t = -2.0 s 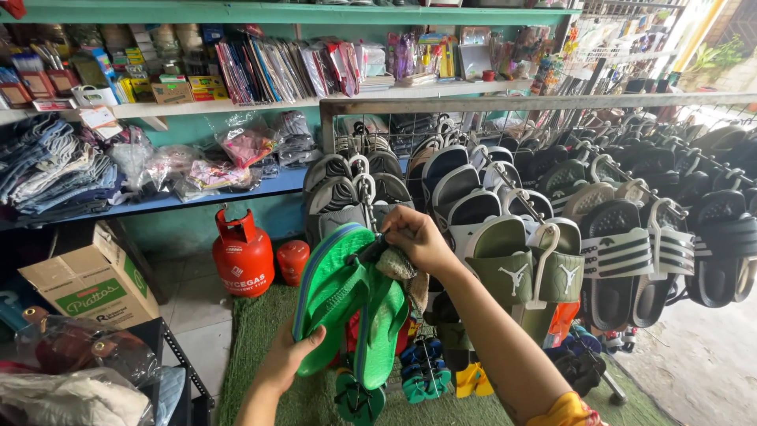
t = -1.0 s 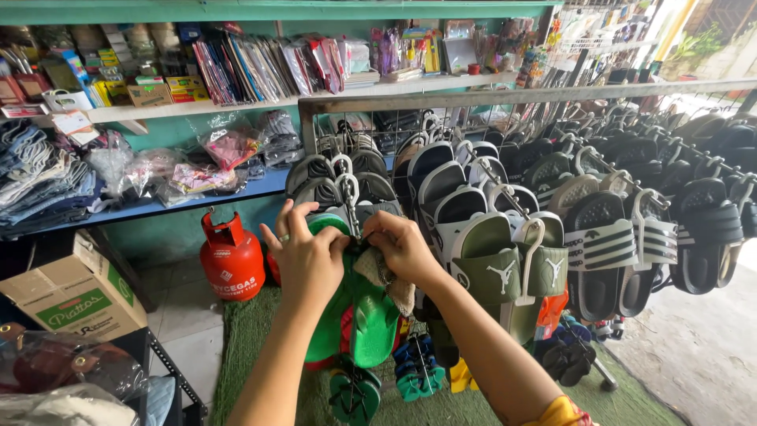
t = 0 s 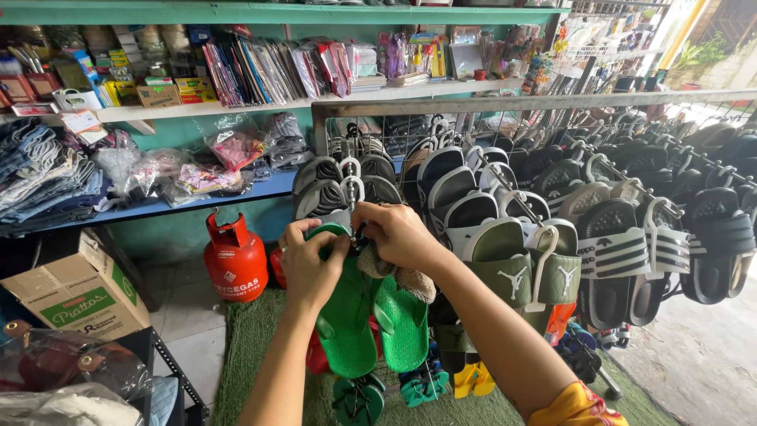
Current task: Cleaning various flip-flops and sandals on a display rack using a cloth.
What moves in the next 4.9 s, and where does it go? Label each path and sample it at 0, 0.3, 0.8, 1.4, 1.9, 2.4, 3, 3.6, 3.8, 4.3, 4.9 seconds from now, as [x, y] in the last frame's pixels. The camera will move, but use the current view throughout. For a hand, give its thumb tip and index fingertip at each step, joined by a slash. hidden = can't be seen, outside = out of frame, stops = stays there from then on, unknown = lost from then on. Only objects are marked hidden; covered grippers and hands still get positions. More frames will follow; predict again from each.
green flip-flop pair with green straps: [369, 312] [375, 319] [367, 289] [384, 283] [381, 305] [374, 303] [372, 303] [388, 303] [404, 302] [366, 294] [369, 284]
beige cleaning cloth: [399, 272] [403, 272] [405, 279] [317, 281] [359, 255] [378, 389] [388, 378] [386, 381] [394, 356] [418, 415] [429, 230]
left hand: [347, 242]/[337, 246] [363, 242]/[347, 248] [332, 272]/[307, 246] [346, 287]/[347, 258] [314, 304]/[353, 279] [305, 302]/[361, 293] [311, 305]/[343, 294] [336, 310]/[337, 302] [345, 311]/[350, 305] [383, 348]/[375, 341] [399, 312]/[378, 305]
right hand: [368, 233]/[357, 223] [371, 232]/[364, 221] [391, 232]/[383, 210] [330, 314]/[319, 285] [370, 287]/[372, 252] [367, 418]/[364, 385] [368, 389]/[369, 355] [381, 384]/[376, 349] [392, 323]/[372, 307] [419, 407]/[419, 388] [416, 247]/[412, 232]

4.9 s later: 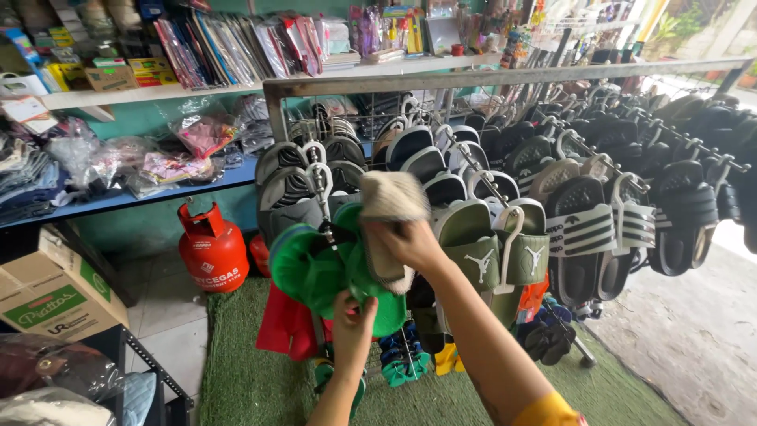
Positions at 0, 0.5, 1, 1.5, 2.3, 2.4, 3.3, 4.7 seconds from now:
green flip-flop pair with green straps: [337, 272] [323, 296] [324, 303] [321, 294] [311, 286] [310, 277] [333, 294] [310, 287]
beige cleaning cloth: [392, 215] [353, 215] [364, 243] [408, 287] [357, 310] [352, 325] [391, 304] [378, 255]
left hand: [367, 299]/[348, 292] [339, 318]/[346, 293] [334, 321]/[341, 299] [322, 319]/[351, 308] [328, 326]/[347, 308] [349, 330]/[344, 307] [324, 310]/[319, 301] [320, 231]/[313, 226]
right hand: [379, 233]/[375, 218] [350, 231]/[353, 228] [371, 249]/[364, 239] [398, 324]/[396, 301] [318, 351]/[339, 305] [320, 378]/[336, 325] [378, 231]/[390, 226] [342, 223]/[331, 218]

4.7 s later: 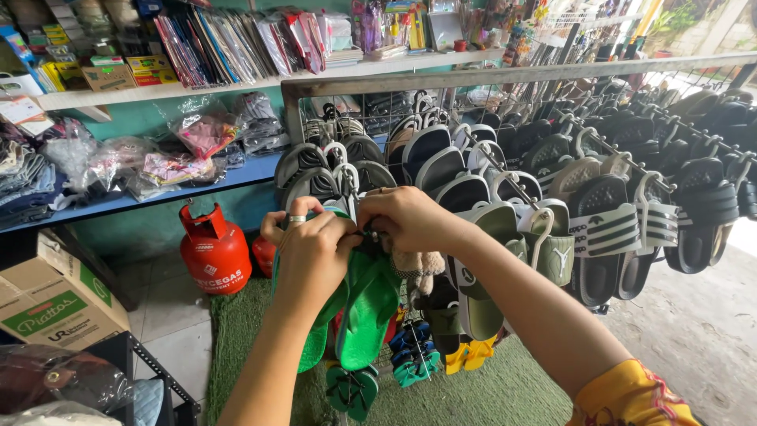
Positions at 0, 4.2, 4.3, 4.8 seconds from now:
green flip-flop pair with green straps: [345, 296] [375, 316] stops
green flip-flop pair with black straps: [352, 392] [345, 372] [346, 373] [345, 395]
beige cleaning cloth: [416, 263] [374, 377] [376, 377] [388, 387]
right hand: [378, 229]/[366, 224] [361, 370]/[352, 356] [360, 368]/[353, 356] [368, 390]/[353, 372]

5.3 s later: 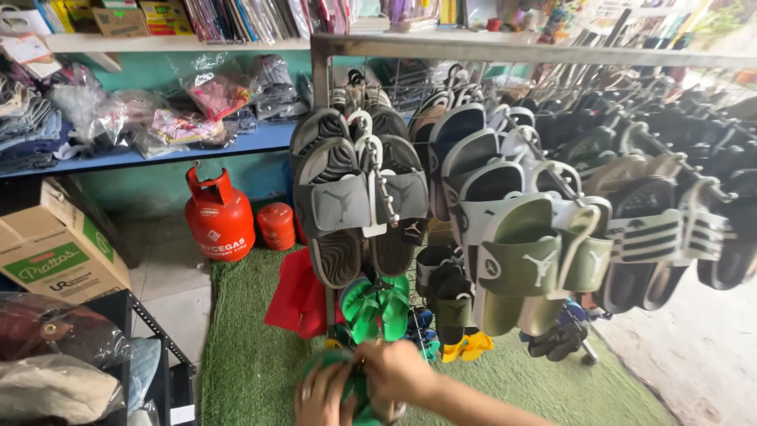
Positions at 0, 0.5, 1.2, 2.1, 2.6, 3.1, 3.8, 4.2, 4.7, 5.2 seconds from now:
green flip-flop pair with black straps: [343, 388] [367, 295] [369, 280] [360, 279] [377, 268] [362, 267] [361, 268] [366, 267] [361, 292] [348, 305]
beige cleaning cloth: [388, 405] [448, 285] [432, 255] [389, 163] [332, 256] [378, 331] [366, 310] [369, 320] [403, 330] [398, 281]
left hand: [351, 394]/[343, 366] [385, 225]/[382, 227] [359, 227]/[351, 217] [330, 285]/[328, 254] [325, 293]/[323, 251] [284, 276]/[343, 260] [287, 280]/[350, 262] [291, 274]/[351, 263] [332, 277]/[341, 258] [342, 283]/[351, 257]
right hand: [369, 373]/[360, 362] [422, 230]/[406, 214] [393, 212]/[370, 203] [384, 196]/[384, 179] [291, 269]/[332, 194] [370, 373]/[387, 335] [330, 343]/[349, 290] [334, 348]/[353, 293] [403, 350]/[409, 318] [384, 281]/[396, 240]

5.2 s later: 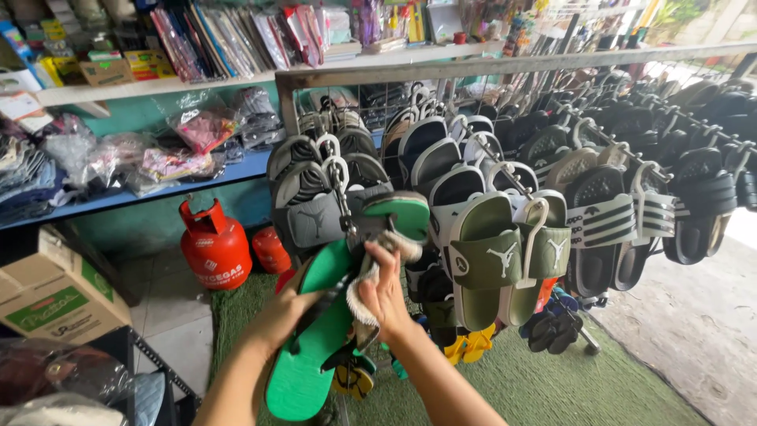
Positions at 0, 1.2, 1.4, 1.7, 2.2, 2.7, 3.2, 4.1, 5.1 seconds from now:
green flip-flop pair with black straps: [337, 305] [355, 265] [349, 271] [346, 266] [352, 273] [345, 301] [347, 283] [334, 262] [331, 271]
beige cleaning cloth: [376, 278] [350, 340] [360, 363] [437, 343] [462, 234] [395, 255] [385, 217] [393, 283] [389, 291]
left hand: [326, 284]/[334, 261] [293, 269]/[331, 268] [281, 276]/[321, 266] [352, 337]/[343, 321] [403, 306]/[390, 279] [393, 321]/[393, 300] [386, 322]/[390, 297] [336, 286]/[381, 287] [359, 296]/[379, 287]
right hand: [363, 279]/[372, 243] [321, 378]/[322, 337] [358, 389]/[348, 357] [445, 354]/[449, 321] [471, 264]/[475, 216] [364, 217]/[368, 208] [398, 217]/[397, 198] [363, 331]/[378, 287] [361, 295]/[394, 245]

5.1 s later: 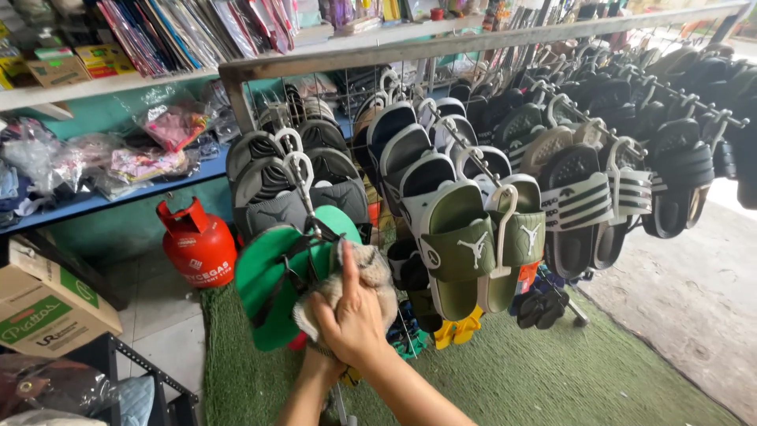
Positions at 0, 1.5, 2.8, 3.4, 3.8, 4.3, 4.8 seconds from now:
green flip-flop pair with black straps: [298, 272] [307, 280] [314, 276] [311, 288] [308, 293] [304, 299] [301, 285]
beige cleaning cloth: [350, 293] [390, 279] [395, 307] [365, 268] [363, 266] [357, 268] [350, 269]
left hand: [327, 296]/[350, 285] [329, 292]/[322, 284] [324, 244]/[291, 240] [298, 234]/[292, 229] [316, 235]/[305, 225] [315, 231]/[292, 229] [312, 230]/[298, 237]
right hand: [320, 300]/[353, 245] [377, 258]/[347, 261] [407, 296]/[405, 272] [314, 227]/[295, 217] [333, 223]/[310, 214] [320, 223]/[299, 217] [325, 218]/[312, 214]

